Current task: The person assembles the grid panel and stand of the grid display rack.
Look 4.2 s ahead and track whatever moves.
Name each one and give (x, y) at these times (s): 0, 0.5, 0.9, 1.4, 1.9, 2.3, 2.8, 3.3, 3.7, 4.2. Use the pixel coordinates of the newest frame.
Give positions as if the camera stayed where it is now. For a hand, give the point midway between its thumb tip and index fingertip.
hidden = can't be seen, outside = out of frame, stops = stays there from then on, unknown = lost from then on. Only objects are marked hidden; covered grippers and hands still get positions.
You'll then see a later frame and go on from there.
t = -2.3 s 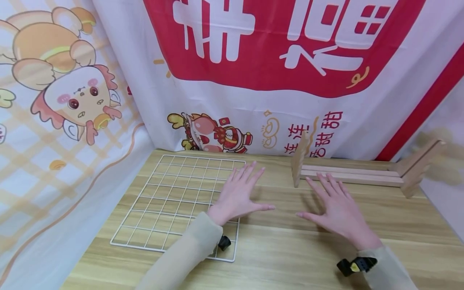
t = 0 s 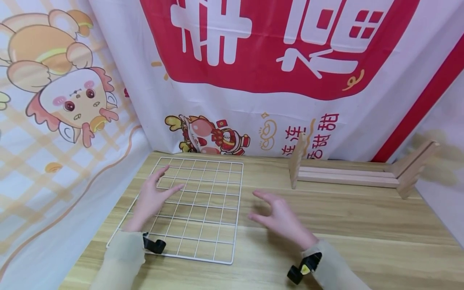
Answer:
white wire grid panel: (183, 204) (183, 204) (184, 204) (186, 204) (201, 205) (210, 205) (214, 207) (215, 204) (214, 200) (215, 197)
left hand: (173, 174) (152, 178) (145, 184) (144, 188) (152, 191) (157, 193) (161, 195) (161, 194) (161, 189) (158, 184)
right hand: (247, 203) (239, 210) (236, 214) (237, 214) (251, 210) (261, 205) (264, 207) (266, 202) (268, 200) (268, 197)

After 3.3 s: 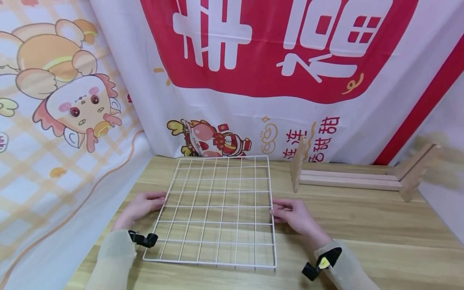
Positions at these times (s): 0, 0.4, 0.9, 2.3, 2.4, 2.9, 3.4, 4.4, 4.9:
white wire grid panel: (217, 207) (216, 203) (216, 200) (218, 189) (218, 189) (218, 185) (217, 182) (210, 172) (205, 172)
left hand: (163, 197) (163, 193) (160, 188) (159, 174) (159, 174) (158, 170) (155, 167) (144, 162) (140, 160)
right hand: (268, 205) (269, 203) (270, 200) (274, 194) (274, 194) (275, 191) (274, 189) (269, 185) (265, 188)

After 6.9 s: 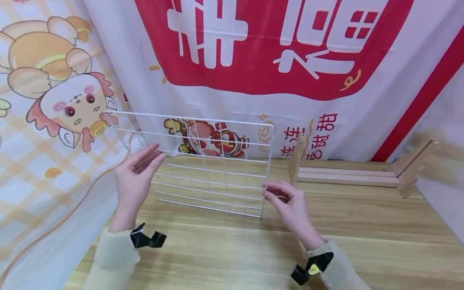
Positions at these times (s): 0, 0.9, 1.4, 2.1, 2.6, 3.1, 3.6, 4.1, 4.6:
right hand: (260, 189) (260, 190) (260, 190) (269, 187) (289, 176) (303, 174) (326, 172) (341, 174) (360, 177)

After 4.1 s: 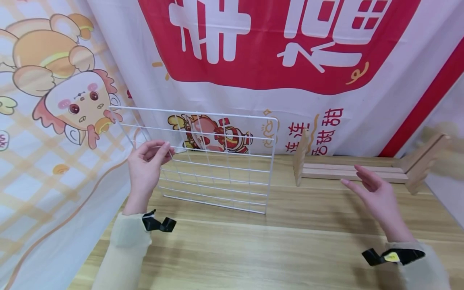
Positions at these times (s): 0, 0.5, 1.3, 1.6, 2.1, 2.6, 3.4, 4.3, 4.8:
wooden rack stand: (354, 172) (354, 172) (354, 172) (354, 172) (354, 172) (354, 172) (355, 171) (345, 171) (325, 171)
right hand: (347, 171) (367, 173) (390, 174) (399, 174) (423, 163) (429, 158) (423, 146) (415, 149) (401, 146)

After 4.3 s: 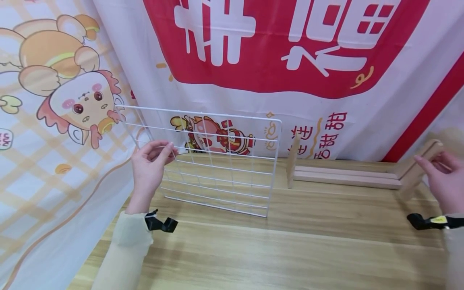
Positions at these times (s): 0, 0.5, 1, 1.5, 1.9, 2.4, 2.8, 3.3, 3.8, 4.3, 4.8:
wooden rack stand: (348, 176) (328, 176) (323, 175) (314, 176) (308, 178) (297, 180) (288, 181) (278, 183) (276, 182) stops
right hand: (420, 154) (406, 152) (400, 151) (390, 153) (383, 154) (371, 157) (358, 157) (347, 159) (342, 157) (337, 161) (335, 156)

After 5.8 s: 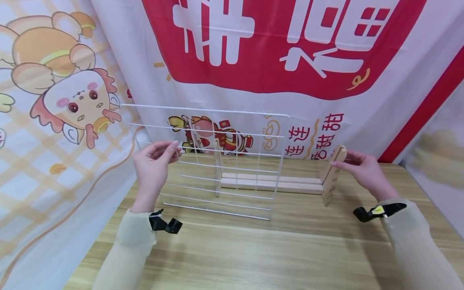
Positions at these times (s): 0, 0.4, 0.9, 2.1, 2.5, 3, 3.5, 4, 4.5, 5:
white wire grid panel: (211, 168) (214, 167) (215, 169) (231, 189) (233, 188) (238, 178) (248, 157) (259, 138) (264, 120) (274, 91)
wooden rack stand: (272, 182) (272, 183) (272, 182) (271, 183) (269, 187) (261, 197) stops
left hand: (173, 142) (176, 143) (180, 147) (197, 150) (200, 149) (203, 135) (212, 107) (226, 89) (228, 72) (229, 47)
right hand: (331, 155) (331, 155) (331, 156) (330, 160) (328, 167) (321, 176) (321, 176) (323, 175) (321, 177) (321, 179)

